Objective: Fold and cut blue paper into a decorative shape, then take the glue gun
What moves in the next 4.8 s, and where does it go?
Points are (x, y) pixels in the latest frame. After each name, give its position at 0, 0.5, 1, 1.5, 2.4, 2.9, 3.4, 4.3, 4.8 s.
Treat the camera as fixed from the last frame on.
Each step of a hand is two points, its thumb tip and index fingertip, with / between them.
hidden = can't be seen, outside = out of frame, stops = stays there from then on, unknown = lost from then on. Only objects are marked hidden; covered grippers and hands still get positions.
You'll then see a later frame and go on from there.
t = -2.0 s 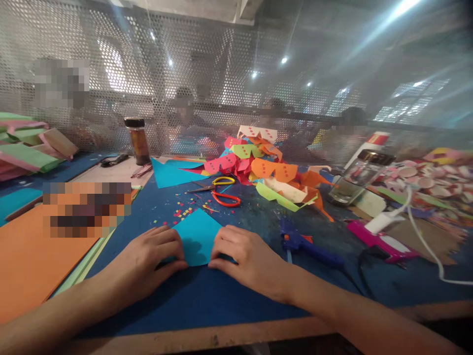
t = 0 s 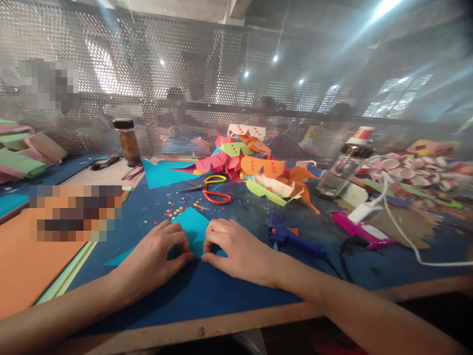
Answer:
left hand: (192, 250)/(186, 257) (193, 250)/(186, 258) (193, 251)/(185, 259) (193, 252)/(185, 258) (191, 249)/(184, 257) (189, 251)/(184, 257) (189, 251)/(194, 260) (191, 254)/(203, 262) (191, 254)/(202, 263)
right hand: (204, 258)/(209, 256) (213, 260)/(217, 259) (229, 257)/(234, 258) (239, 255)/(244, 259) (210, 255)/(217, 256) (212, 253)/(218, 254) (212, 254)/(218, 254) (218, 253)/(223, 253) (224, 252)/(229, 253)

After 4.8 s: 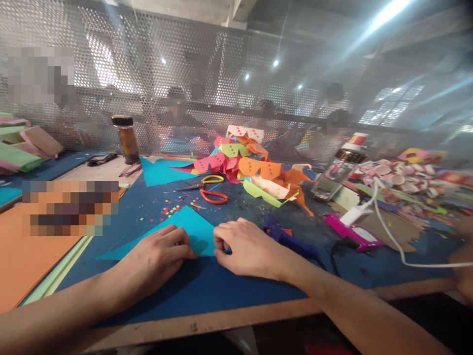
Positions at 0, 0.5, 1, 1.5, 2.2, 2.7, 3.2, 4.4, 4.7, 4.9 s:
dark blue glue gun: (288, 241) (288, 241) (288, 241) (288, 241) (294, 244) (297, 245) (302, 237) (307, 240) stops
right hand: (219, 250)/(224, 251) (231, 249)/(234, 251) (236, 248)/(240, 251) (242, 247)/(245, 251) (256, 246)/(252, 246) (289, 247)/(292, 236) (301, 240)/(298, 230) (207, 253)/(208, 253) stops

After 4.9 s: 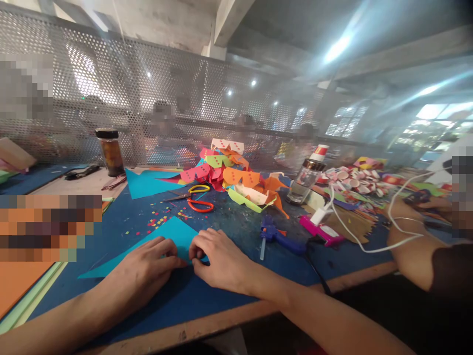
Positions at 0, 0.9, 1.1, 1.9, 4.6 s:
blue paper triangle: (179, 237) (174, 242) (175, 242) (171, 243) (169, 246)
left hand: (172, 262)/(187, 268) (164, 259)/(159, 267) (164, 259)/(157, 267) (152, 260)/(144, 268) (106, 264)/(94, 272)

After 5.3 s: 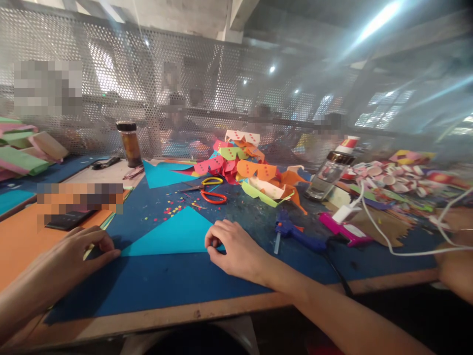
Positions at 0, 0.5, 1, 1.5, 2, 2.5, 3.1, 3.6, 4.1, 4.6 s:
left hand: (118, 247)/(109, 253) (134, 243)/(133, 240) (180, 244)/(170, 251) (180, 245)/(172, 250) (178, 245)/(173, 249) (179, 245)/(173, 250) (180, 246)/(173, 251) (180, 246)/(173, 251) (180, 246)/(173, 250) (186, 245)/(183, 250)
right hand: (214, 248)/(211, 249) (214, 249)/(210, 249) (214, 248)/(211, 249) (211, 248)/(209, 249) (191, 249)/(194, 248) (209, 248)/(208, 248) (233, 247)/(231, 249) (251, 244)/(243, 245) (229, 238)/(223, 240) (206, 247)/(202, 249)

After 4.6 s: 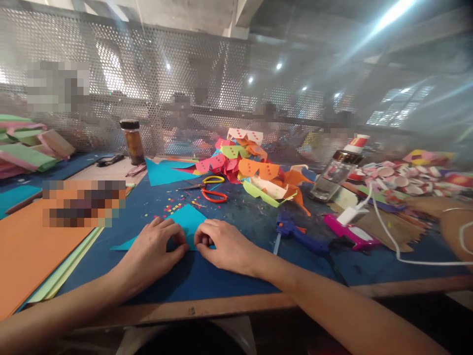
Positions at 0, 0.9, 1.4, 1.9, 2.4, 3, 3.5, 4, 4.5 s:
blue paper triangle: (189, 223) (188, 223) (186, 227) (186, 228) (184, 228) (181, 229) stops
left hand: (184, 242)/(181, 247) (180, 244)/(179, 247) (174, 243)/(174, 247) (171, 244)/(170, 247) (163, 244)/(163, 248) (150, 243)/(149, 247) (141, 243)/(139, 246) (128, 243)/(128, 247) (118, 241)/(116, 246)

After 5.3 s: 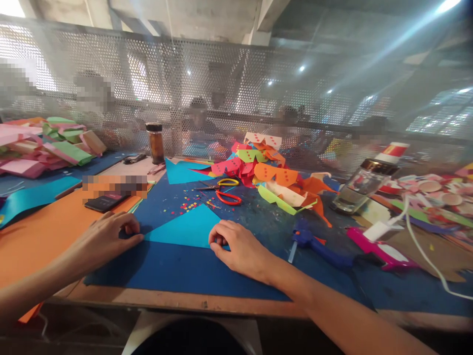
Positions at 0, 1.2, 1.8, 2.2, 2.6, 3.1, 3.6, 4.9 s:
right hand: (216, 245)/(213, 246) (209, 248)/(213, 248) (203, 248)/(207, 245) (203, 242)/(207, 242) (204, 242)/(207, 243) (203, 244)/(209, 244) (204, 241)/(216, 243) (205, 240)/(216, 243)

